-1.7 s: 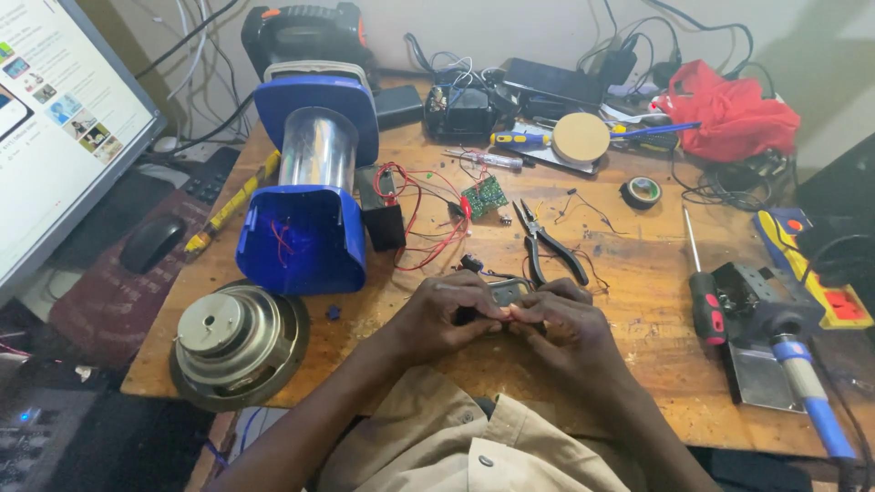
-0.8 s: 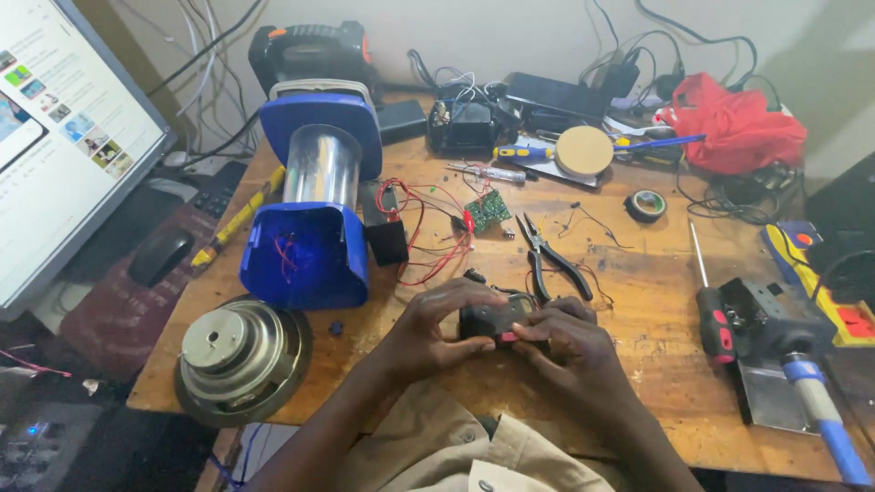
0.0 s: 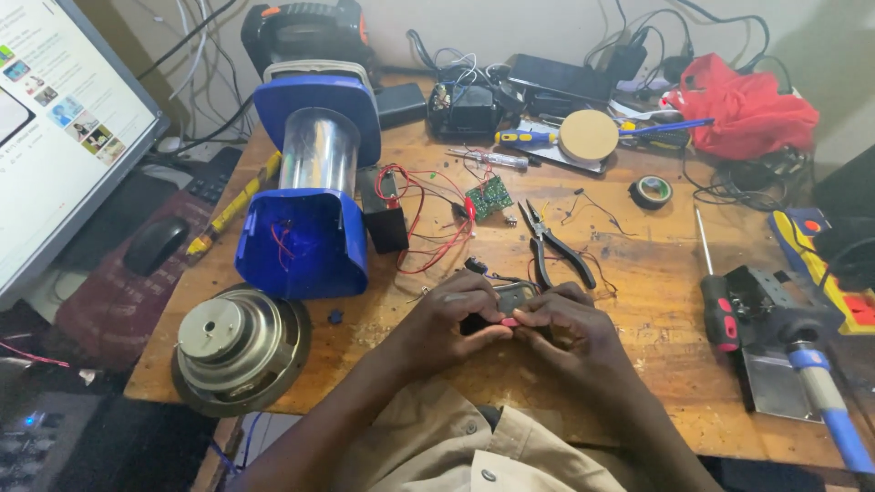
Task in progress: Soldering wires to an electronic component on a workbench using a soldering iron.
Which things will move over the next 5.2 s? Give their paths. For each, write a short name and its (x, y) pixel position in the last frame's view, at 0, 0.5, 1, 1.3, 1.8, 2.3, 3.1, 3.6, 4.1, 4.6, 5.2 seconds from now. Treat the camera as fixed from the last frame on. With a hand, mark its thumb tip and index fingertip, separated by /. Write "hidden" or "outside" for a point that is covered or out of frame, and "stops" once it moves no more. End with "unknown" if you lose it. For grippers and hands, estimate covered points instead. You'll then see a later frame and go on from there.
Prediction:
red and black switch with wires: (509, 323) (508, 321) (507, 323) (514, 316) (566, 286) (547, 297) (508, 319) (504, 321) (524, 305) (533, 300) (601, 291)
left hand: (512, 334)/(499, 319) (511, 334)/(496, 320) (510, 336)/(497, 321) (504, 328)/(499, 309) (490, 354)/(490, 279) (484, 353)/(486, 273) (485, 351)/(487, 274) (485, 353)/(486, 274) (486, 353)/(487, 274) (486, 352)/(487, 273) (494, 352)/(496, 274)
right hand: (514, 335)/(512, 324) (514, 336)/(510, 320) (513, 339)/(507, 322) (518, 336)/(514, 315) (580, 297)/(576, 280) (554, 308)/(553, 289) (511, 331)/(509, 308) (510, 333)/(506, 310) (530, 316)/(531, 297) (537, 310)/(539, 292) (598, 298)/(606, 283)

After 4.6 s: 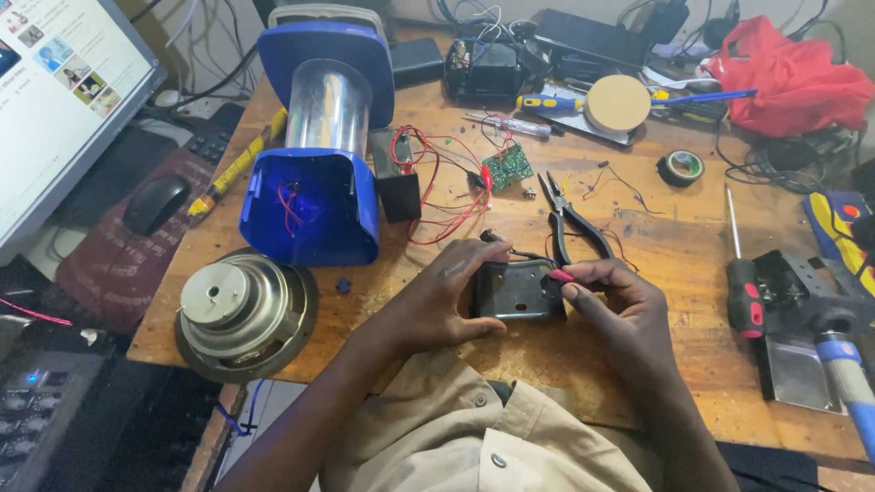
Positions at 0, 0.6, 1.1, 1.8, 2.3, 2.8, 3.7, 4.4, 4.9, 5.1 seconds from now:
small black plastic case: (517, 290) (524, 289) (549, 246) (553, 254) (548, 251) (539, 253) stops
red and black switch with wires: (556, 279) (629, 273) (646, 276) stops
blue soldering iron: (850, 383) (850, 383) (850, 383) outside outside outside (680, 301) (675, 298) stops
left hand: (506, 332)/(511, 248) (514, 332)/(520, 250) (559, 291)/(539, 211) (555, 266)/(546, 232) (544, 244)/(540, 227) (535, 240)/(533, 224) (522, 235)/(520, 229) (523, 236)/(521, 231) (524, 236)/(522, 237) (525, 237)/(517, 243)
right hand: (562, 290)/(564, 271) (628, 280)/(637, 264) (789, 353)/(805, 346) outside outside (781, 426)/(806, 394) (677, 291)/(679, 284) (672, 288)/(674, 285) stops

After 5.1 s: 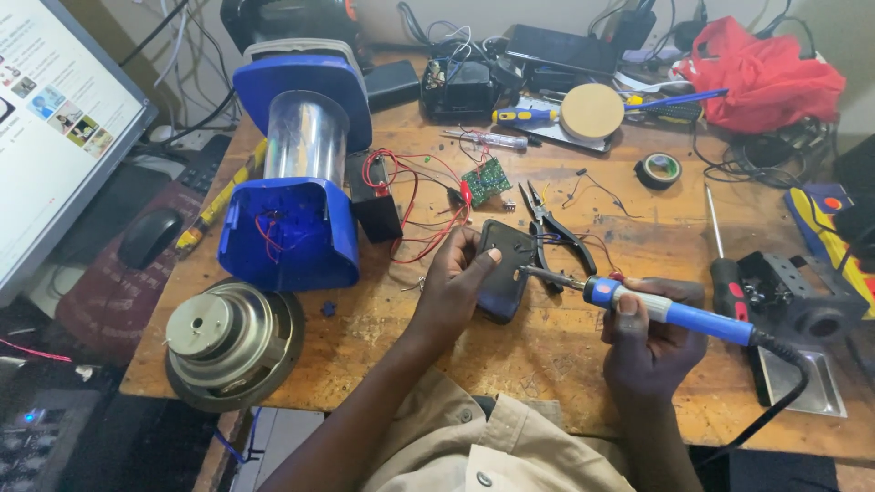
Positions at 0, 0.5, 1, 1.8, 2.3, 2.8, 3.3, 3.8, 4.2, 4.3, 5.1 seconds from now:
blue soldering iron: (645, 303) (639, 306) (635, 304) (632, 301) (669, 319) (649, 324) (639, 321) (637, 320) stops
right hand: (629, 294)/(632, 293) (623, 296)/(628, 293) (615, 290)/(620, 289) (616, 285)/(615, 287) (657, 307)/(657, 305) (636, 312)/(636, 312) (624, 310)/(625, 307) (622, 310)/(625, 306) (617, 310)/(622, 305) (616, 310)/(621, 306) (605, 306)/(618, 306)

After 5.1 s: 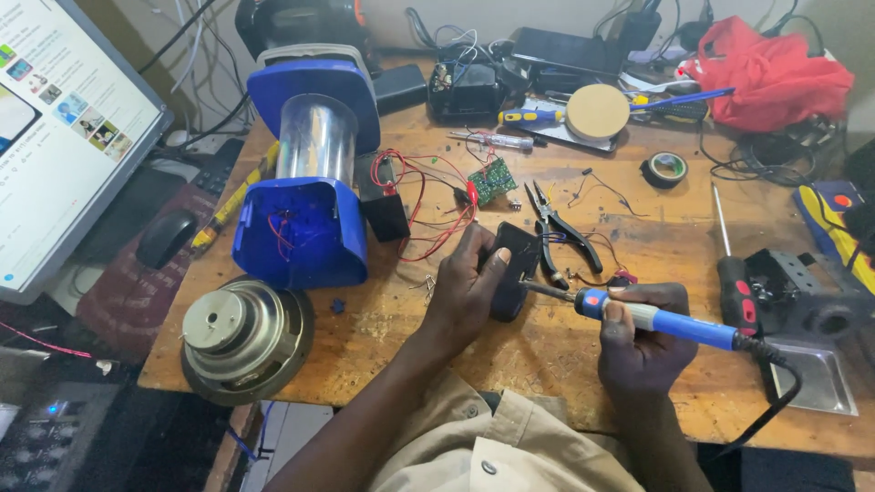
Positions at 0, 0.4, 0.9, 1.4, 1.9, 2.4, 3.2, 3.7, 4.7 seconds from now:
right hand: (608, 299)/(621, 299) (606, 299)/(617, 298) (606, 294)/(613, 294) (601, 297)/(610, 289) (596, 309)/(595, 298) (599, 302)/(603, 291) (616, 303)/(619, 296) stops

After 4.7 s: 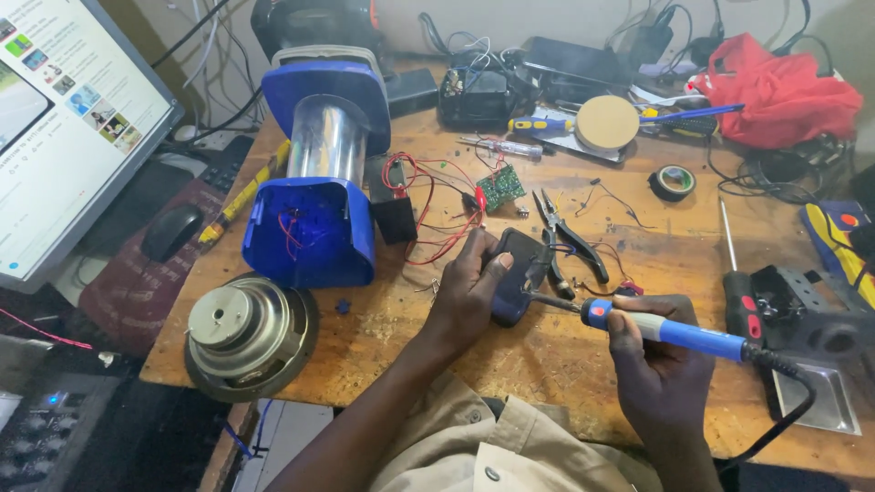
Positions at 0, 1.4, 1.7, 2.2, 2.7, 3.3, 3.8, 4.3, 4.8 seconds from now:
blue soldering iron: (640, 324) (633, 317) (632, 319) (634, 323) (686, 310) (655, 312) (632, 310) (634, 309) (640, 305)
right hand: (614, 315)/(623, 306) (603, 306)/(613, 303) (599, 310)/(610, 305) (609, 315)/(619, 310) (660, 296)/(666, 300) (633, 297)/(634, 297) (606, 297)/(614, 298) (604, 296)/(612, 297) (616, 292)/(618, 293)

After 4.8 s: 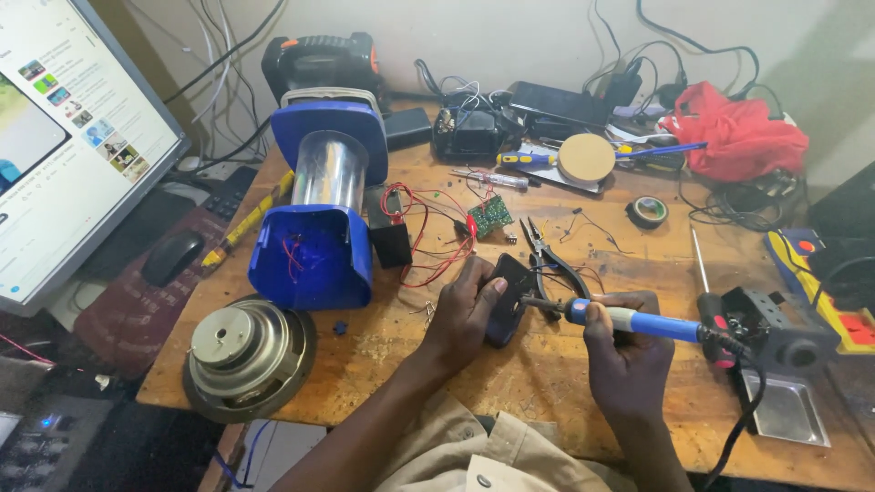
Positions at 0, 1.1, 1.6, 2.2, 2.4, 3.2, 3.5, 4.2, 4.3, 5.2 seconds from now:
small black plastic case: (509, 299) (508, 294) (507, 298) (505, 293) (503, 293) (506, 306) (505, 306) (498, 276) (499, 274) (477, 291)
blue soldering iron: (617, 318) hidden outside (840, 412) outside outside (870, 387) (631, 265) (610, 256) (665, 266)
black needle-nose pliers: (540, 253) (540, 253) (540, 253) (540, 253) (540, 253) (540, 253) (540, 253) (540, 253) (540, 253) (566, 227)
left hand: (500, 281)/(489, 292) (498, 272)/(496, 279) (494, 272)/(489, 280) (491, 268)/(487, 276) (490, 267)/(485, 279) (499, 282)/(492, 290) (496, 279)/(489, 285) (506, 251)/(498, 228) (508, 257)/(506, 234) (602, 256)/(606, 259)

